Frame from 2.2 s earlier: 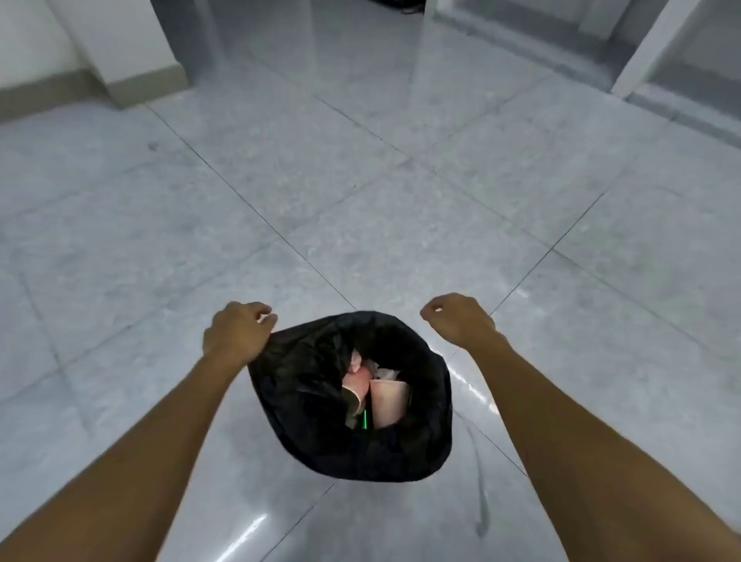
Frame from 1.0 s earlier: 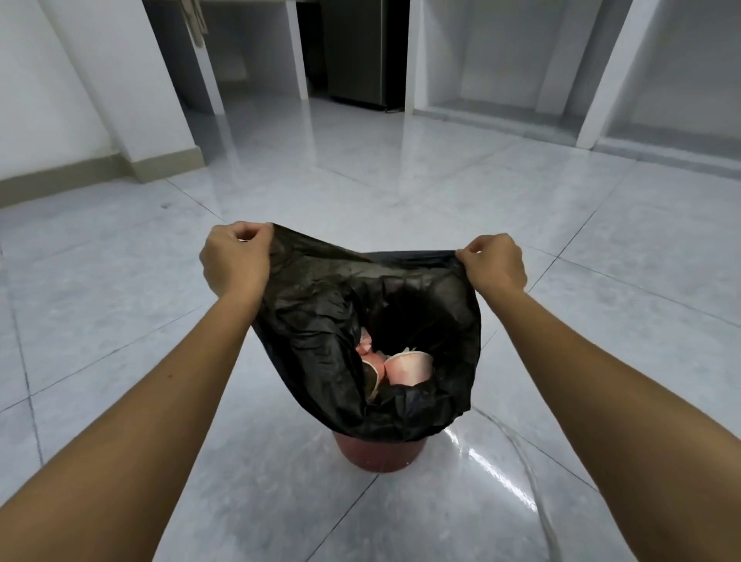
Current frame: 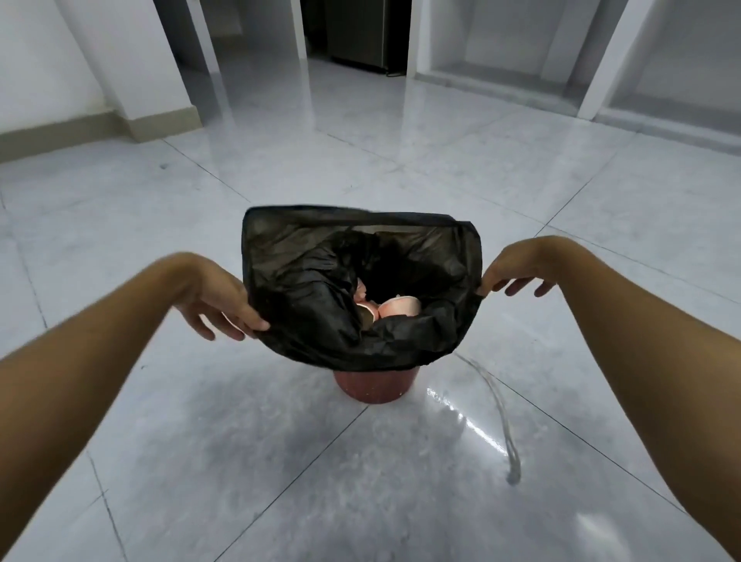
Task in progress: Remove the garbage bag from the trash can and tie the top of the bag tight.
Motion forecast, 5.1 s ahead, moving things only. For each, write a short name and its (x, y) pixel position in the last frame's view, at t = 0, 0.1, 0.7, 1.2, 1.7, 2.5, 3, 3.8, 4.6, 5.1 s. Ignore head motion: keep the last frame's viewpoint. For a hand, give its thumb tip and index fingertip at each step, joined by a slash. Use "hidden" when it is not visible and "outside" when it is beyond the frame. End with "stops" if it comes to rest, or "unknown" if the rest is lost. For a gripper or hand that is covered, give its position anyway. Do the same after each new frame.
black garbage bag: (361, 287) (359, 269) (375, 243) (378, 247) (378, 256) (362, 267) (380, 251) (384, 266) (383, 268) (381, 273)
left hand: (265, 335)/(259, 335) (250, 307)/(245, 313) (254, 144)/(255, 174) (307, 207)/(278, 195) (425, 215)/(380, 202) (306, 249)/(345, 254) (333, 207)/(334, 202) (397, 215)/(385, 182) (411, 230)/(390, 194) (392, 221)/(396, 216)
right hand: (478, 298)/(482, 290) (490, 293)/(493, 291) (496, 161)/(500, 168) (459, 237)/(465, 165) (404, 181)/(413, 192) (390, 195)/(401, 223) (405, 186)/(397, 195) (387, 207)/(379, 203) (399, 194)/(401, 193) (405, 228)/(379, 200)

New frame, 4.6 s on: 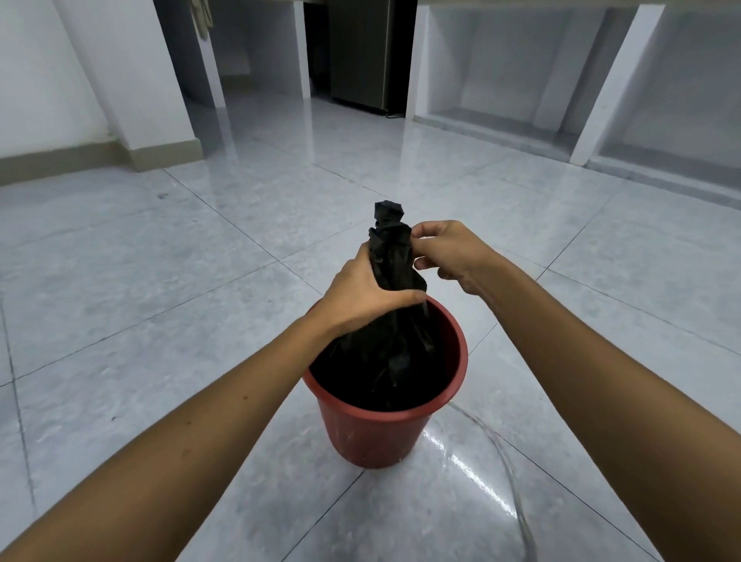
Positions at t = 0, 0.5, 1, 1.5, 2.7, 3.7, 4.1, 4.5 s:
black garbage bag: (388, 324) (384, 330) (398, 330) (406, 344) (393, 339) (378, 335) (376, 336) (386, 334)
clear plastic tie strip: (507, 466) (507, 466) (507, 466) (507, 466) (534, 325) (387, 315) (400, 329) (397, 312)
left hand: (419, 286)/(396, 245) (397, 273)/(401, 268) (402, 279)/(391, 282) (439, 304)/(402, 293) (409, 298)/(399, 261) (383, 301)/(371, 307) (389, 317)/(386, 307) (395, 303)/(394, 298)
right hand: (406, 246)/(408, 246) (412, 283)/(385, 252) (406, 252)/(404, 250) (417, 257)/(418, 256) (464, 264)/(454, 265) (390, 305)/(387, 306) (391, 292)/(395, 296) (392, 286)/(398, 291)

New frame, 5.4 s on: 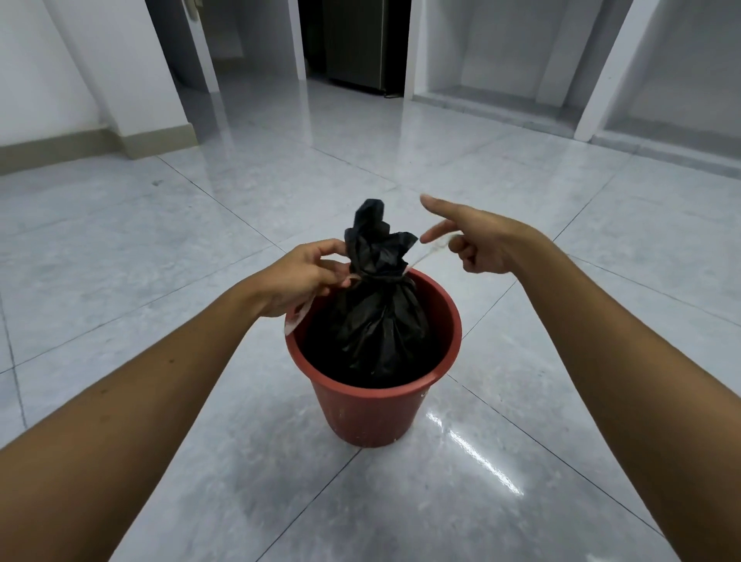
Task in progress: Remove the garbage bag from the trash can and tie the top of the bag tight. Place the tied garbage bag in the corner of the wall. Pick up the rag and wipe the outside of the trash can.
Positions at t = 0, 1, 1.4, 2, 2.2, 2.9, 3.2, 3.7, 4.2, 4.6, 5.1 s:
black garbage bag: (376, 307) outside hidden outside outside outside (19, 59) (58, 97) (61, 102) (61, 102) hidden
clear plastic tie strip: (376, 277) hidden hidden hidden hidden hidden hidden hidden outside hidden hidden
left hand: (344, 278)/(361, 262) outside unknown
right hand: (418, 199)/(421, 246) outside unknown

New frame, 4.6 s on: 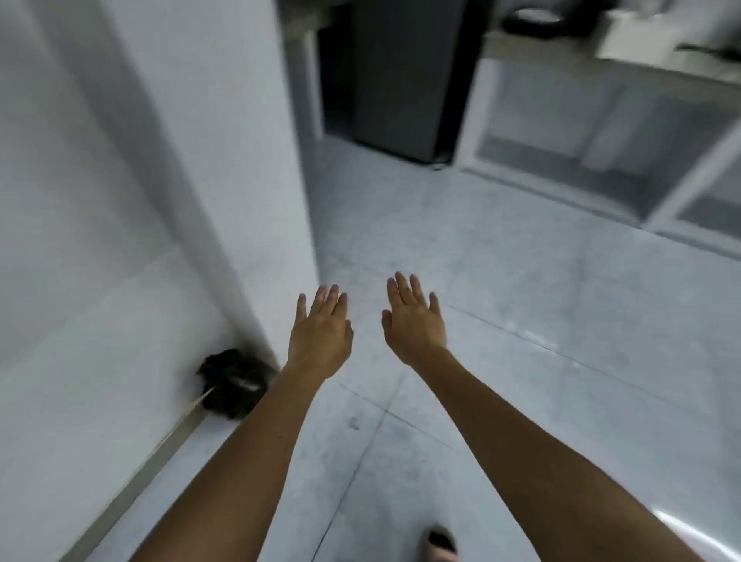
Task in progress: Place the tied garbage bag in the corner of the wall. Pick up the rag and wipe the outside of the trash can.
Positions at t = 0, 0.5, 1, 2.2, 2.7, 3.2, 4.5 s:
left hand: (349, 316)/(343, 286) outside unknown
right hand: (386, 307)/(393, 274) outside unknown

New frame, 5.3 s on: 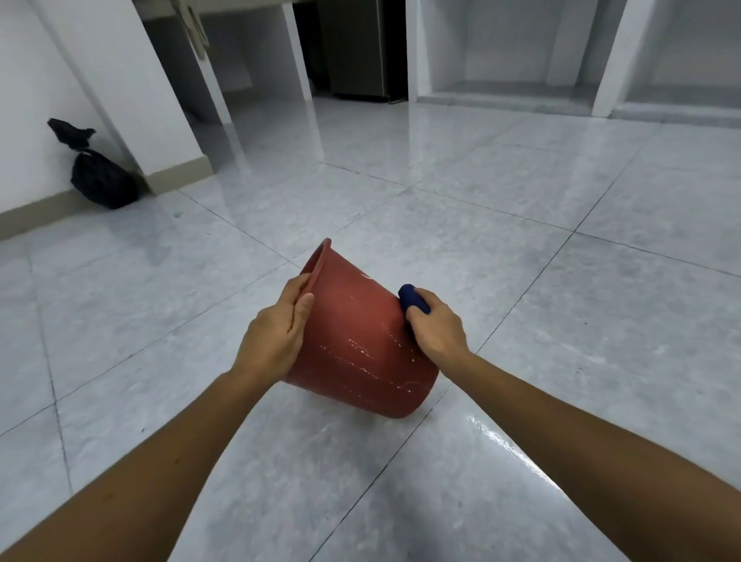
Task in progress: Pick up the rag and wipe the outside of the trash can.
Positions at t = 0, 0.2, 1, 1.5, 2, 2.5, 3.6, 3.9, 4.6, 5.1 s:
red plastic trash can: (357, 336) (356, 334) (375, 313) (365, 315) (390, 315) (379, 318) (389, 317) (384, 319) (374, 326) (371, 328)
dark blue rag: (412, 302) (367, 266) (443, 309) (426, 291) (456, 313) (455, 332) (469, 336) (399, 262) (391, 269) (396, 280)
left hand: (310, 294)/(312, 273) (344, 267)/(353, 245) (337, 304)/(347, 273) (342, 274)/(348, 289) (351, 293)/(356, 270) (382, 281)/(388, 267) (351, 313)/(354, 289) (376, 270)/(377, 267) (368, 284)/(354, 268) (356, 275)/(353, 272)
right hand: (413, 309)/(409, 291) (362, 288)/(364, 246) (441, 298)/(442, 285) (429, 302)/(424, 272) (457, 310)/(454, 285) (445, 289)/(441, 286) (467, 305)/(460, 301) (394, 240)/(390, 222) (385, 251)/(378, 232) (393, 259)/(383, 245)

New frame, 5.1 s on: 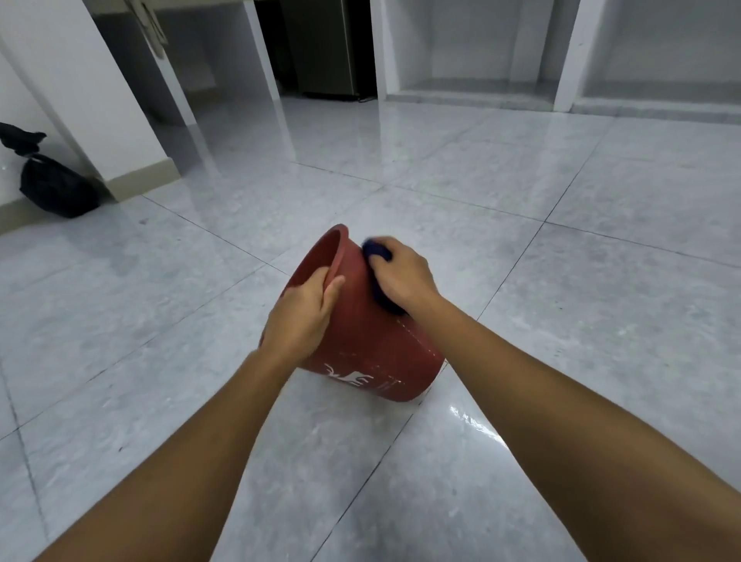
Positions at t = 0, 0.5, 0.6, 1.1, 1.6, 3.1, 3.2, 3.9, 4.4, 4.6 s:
red plastic trash can: (357, 324) (355, 333) (356, 329) (358, 321) (364, 312) (355, 305) (356, 306) (347, 316) (349, 301) (357, 302)
dark blue rag: (380, 276) (393, 297) (364, 272) (392, 282) (416, 299) (418, 302) (442, 344) (397, 303) (395, 302) (431, 357)
left hand: (340, 272)/(336, 269) (316, 281)/(320, 270) (314, 277)/(321, 265) (344, 267)/(346, 241) (338, 289)/(343, 256) (328, 282)/(339, 245) (334, 283)/(347, 244) (328, 248)/(330, 221) (304, 274)/(306, 297) (307, 272)/(307, 295)
right hand: (376, 255)/(365, 241) (388, 276)/(380, 266) (360, 261)/(353, 241) (392, 261)/(384, 245) (416, 275)/(409, 263) (420, 291)/(416, 275) (444, 313)/(442, 304) (396, 287)/(392, 269) (397, 296)/(395, 274) (442, 324)/(441, 317)

